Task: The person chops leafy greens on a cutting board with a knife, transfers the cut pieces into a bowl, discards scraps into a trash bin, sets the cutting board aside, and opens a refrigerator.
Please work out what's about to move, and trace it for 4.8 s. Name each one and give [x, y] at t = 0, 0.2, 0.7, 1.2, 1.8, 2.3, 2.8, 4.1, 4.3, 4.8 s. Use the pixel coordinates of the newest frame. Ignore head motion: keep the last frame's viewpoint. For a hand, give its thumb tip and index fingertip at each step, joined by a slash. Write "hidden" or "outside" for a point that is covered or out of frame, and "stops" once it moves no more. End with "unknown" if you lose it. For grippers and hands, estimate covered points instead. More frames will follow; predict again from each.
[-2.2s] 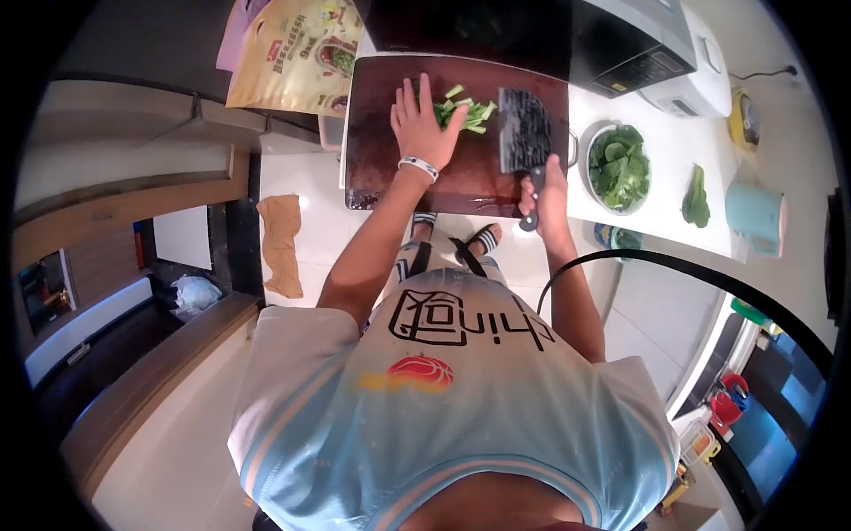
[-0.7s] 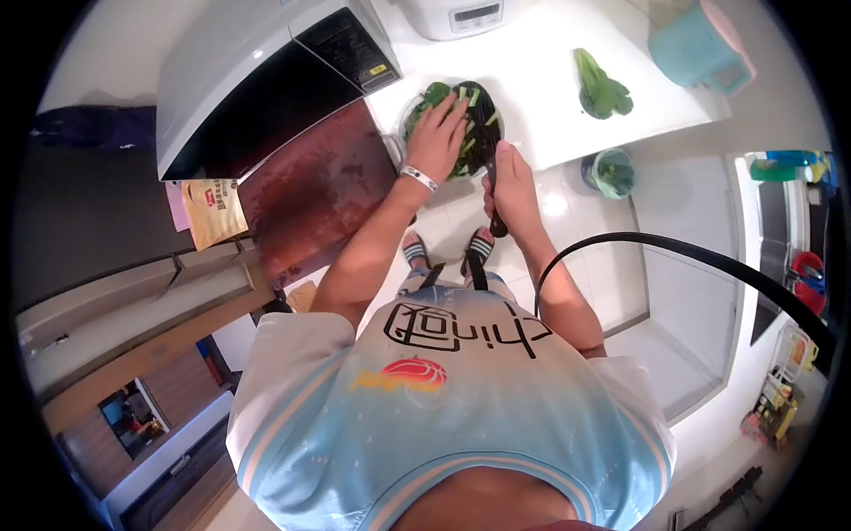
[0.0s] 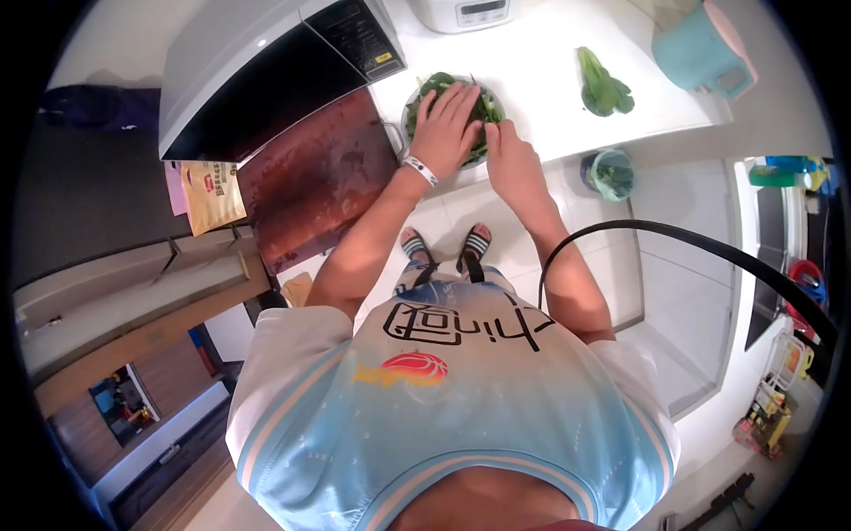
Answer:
black cleaver: [485, 114] [505, 98] [689, 233] [677, 254] [666, 99] [586, 60] [499, 50] [293, 182] [315, 184] [500, 245]
bunch of chopped greens: [468, 117] [486, 120] hidden hidden hidden hidden hidden hidden hidden hidden
head of leafy greens: [602, 85] [602, 85] [602, 90] [597, 33] [291, 180] [276, 174] [283, 190] [304, 188] [292, 193] [280, 193]
left hand: [476, 123]/[477, 91] [480, 122]/[482, 101] [591, 78]/[615, 61] [595, 44]/[592, 25] [300, 199]/[286, 197] [266, 201]/[253, 194] [256, 213]/[264, 213] [285, 211]/[275, 191] [289, 209]/[274, 183] [342, 173]/[344, 166]
right hand: [490, 126]/[497, 139] [513, 120]/[519, 132] [698, 250]/[680, 256] [675, 272]/[659, 274] [649, 119]/[661, 125] [548, 90]/[581, 98] [473, 89]/[511, 85] [296, 197]/[311, 196] [323, 203]/[332, 220] [510, 283]/[488, 290]

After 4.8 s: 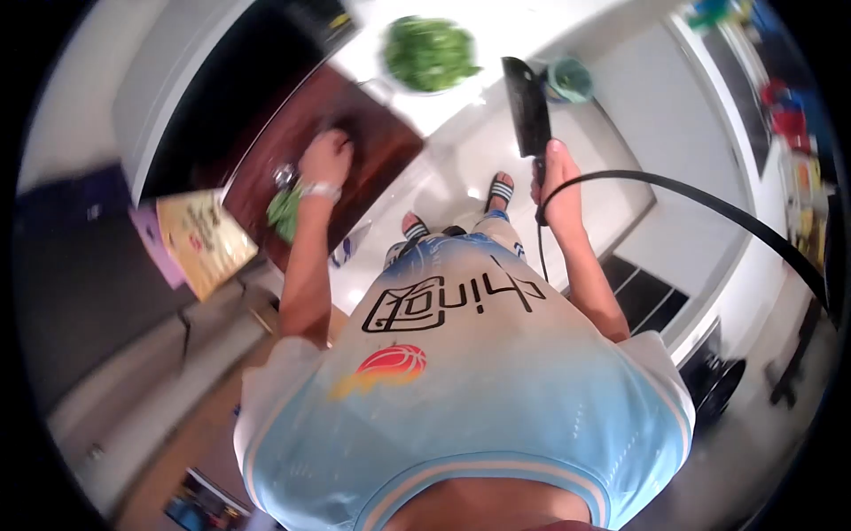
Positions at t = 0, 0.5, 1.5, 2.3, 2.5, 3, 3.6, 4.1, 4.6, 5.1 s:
black cleaver: [529, 117] [638, 83] [532, 203] [564, 238] [600, 243] [611, 151] [315, 193] [264, 179] [246, 199] [246, 214]
head of leafy greens: [285, 210] [285, 210] [285, 210] [285, 210] [285, 210] [285, 210] [280, 193] [279, 183] stops
left hand: [346, 144]/[344, 138] [421, 142]/[419, 133] [429, 203]/[413, 193] [489, 173]/[487, 177] [541, 114]/[539, 121] [468, 194]/[464, 200] [291, 219]/[287, 212] [291, 199]/[285, 191] [276, 215]/[268, 206] [279, 232]/[271, 221]
right hand: [555, 141]/[538, 163] [651, 102]/[639, 115] [540, 209]/[535, 219] [571, 244]/[562, 252] [609, 253]/[596, 260] [614, 172]/[609, 177] [338, 207]/[342, 209] [281, 193]/[295, 192] [257, 206]/[272, 206] [260, 224]/[274, 222]

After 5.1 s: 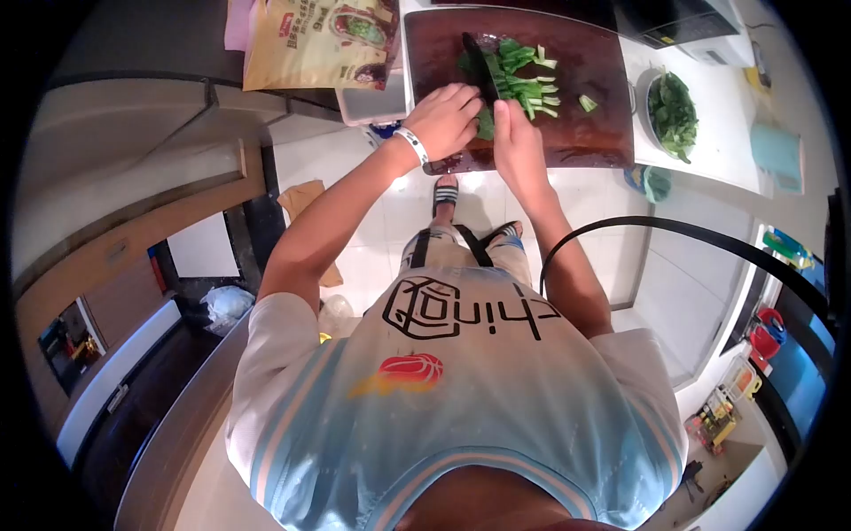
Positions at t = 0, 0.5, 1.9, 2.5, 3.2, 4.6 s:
black cleaver: [483, 74] [498, 96] [589, 88] [682, 121] [724, 143] [731, 213]
head of leafy greens: [512, 80] [517, 85] [545, 84] [657, 88] [655, 108] hidden
left hand: [474, 122]/[476, 103] [476, 125]/[479, 109] [558, 46]/[528, 22] [681, 97]/[681, 73] [688, 118]/[683, 102] [530, 115]/[526, 108]
right hand: [499, 106]/[498, 115] [515, 125]/[513, 140] [612, 99]/[593, 109] [687, 135]/[672, 142] [729, 160]/[714, 161] [731, 236]/[715, 238]

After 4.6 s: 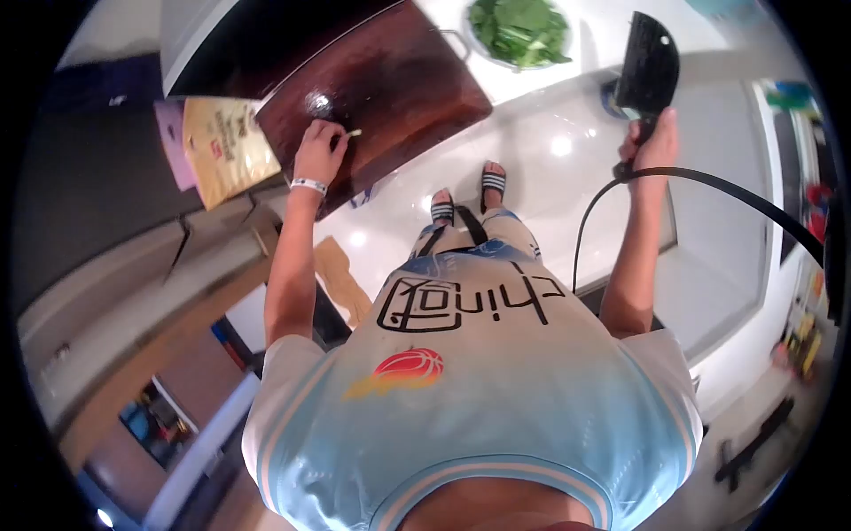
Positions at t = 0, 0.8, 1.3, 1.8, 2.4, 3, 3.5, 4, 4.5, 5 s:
black cleaver: [646, 77] [699, 161] [693, 144] [696, 120] [703, 146] [706, 168] [684, 277] [558, 309] [515, 333] [527, 324]
pale green stem piece: [350, 134] [514, 1] hidden hidden hidden hidden hidden hidden hidden hidden
left hand: [345, 136]/[341, 133] [521, 5]/[512, 0] [513, 90]/[500, 84] [515, 74]/[504, 77] [547, 27]/[535, 29] outside [613, 90]/[593, 80] [491, 239]/[489, 235] [498, 255]/[499, 251] [495, 231]/[493, 229]
right hand: [667, 109]/[644, 125] [697, 188]/[675, 191] [695, 170]/[679, 174] [703, 147]/[683, 153] [703, 170]/[684, 174] [703, 191]/[688, 194] [696, 282]/[679, 276] [553, 327]/[538, 326] [513, 346]/[502, 344] [522, 342]/[512, 341]

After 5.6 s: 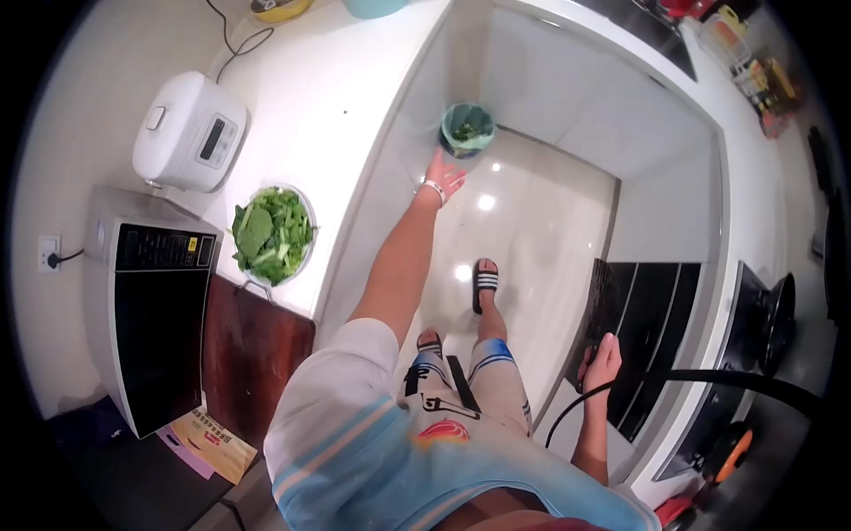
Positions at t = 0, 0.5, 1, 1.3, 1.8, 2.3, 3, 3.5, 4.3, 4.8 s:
black cleaver: [598, 319] [512, 47] [295, 158] [324, 131] [288, 157] stops
large green leaf: [254, 230] [254, 230] [254, 230] [254, 230] [246, 232] [244, 243] [222, 249] [230, 236] [230, 237] hidden
left hand: [438, 147]/[444, 162] [365, 289]/[370, 287] [257, 245]/[244, 246] [251, 237]/[242, 240] [237, 245]/[234, 244] [243, 255]/[241, 245] [228, 254]/[228, 253] [243, 242]/[237, 228] [249, 254]/[244, 254] [238, 252]/[231, 252]
right hand: [610, 334]/[597, 348] [544, 67]/[542, 89] [293, 168]/[309, 185] [322, 121]/[334, 151] [280, 182]/[283, 153] [242, 224]/[255, 229] [247, 230]/[248, 215] [237, 234]/[246, 237] [243, 230]/[232, 221] [262, 214]/[257, 207]

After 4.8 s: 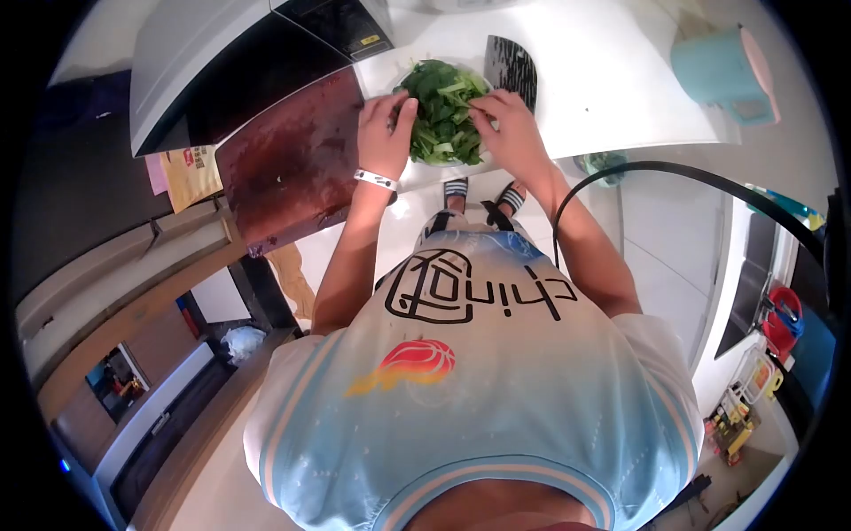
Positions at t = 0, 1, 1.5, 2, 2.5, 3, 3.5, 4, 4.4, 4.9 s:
dark red-brown cutting board: [295, 162] [295, 162] [295, 162] [295, 162] [295, 162] [295, 162] [295, 162] [300, 168] [313, 166] [304, 169]
left hand: [416, 110]/[405, 99] [462, 118]/[455, 105] [491, 107]/[490, 94] [500, 106]/[488, 86] [368, 240]/[363, 239] [374, 278]/[374, 275] [436, 343]/[434, 338] [243, 248]/[248, 247] [247, 226]/[252, 225] [235, 223]/[251, 223]
right hand: [473, 117]/[472, 103] [487, 116]/[490, 111] [520, 105]/[519, 95] [590, 116]/[587, 107] [661, 144]/[664, 141] [615, 156]/[619, 153] [344, 243]/[338, 222] [356, 188]/[369, 154] [365, 138]/[388, 140] [349, 163]/[370, 161]

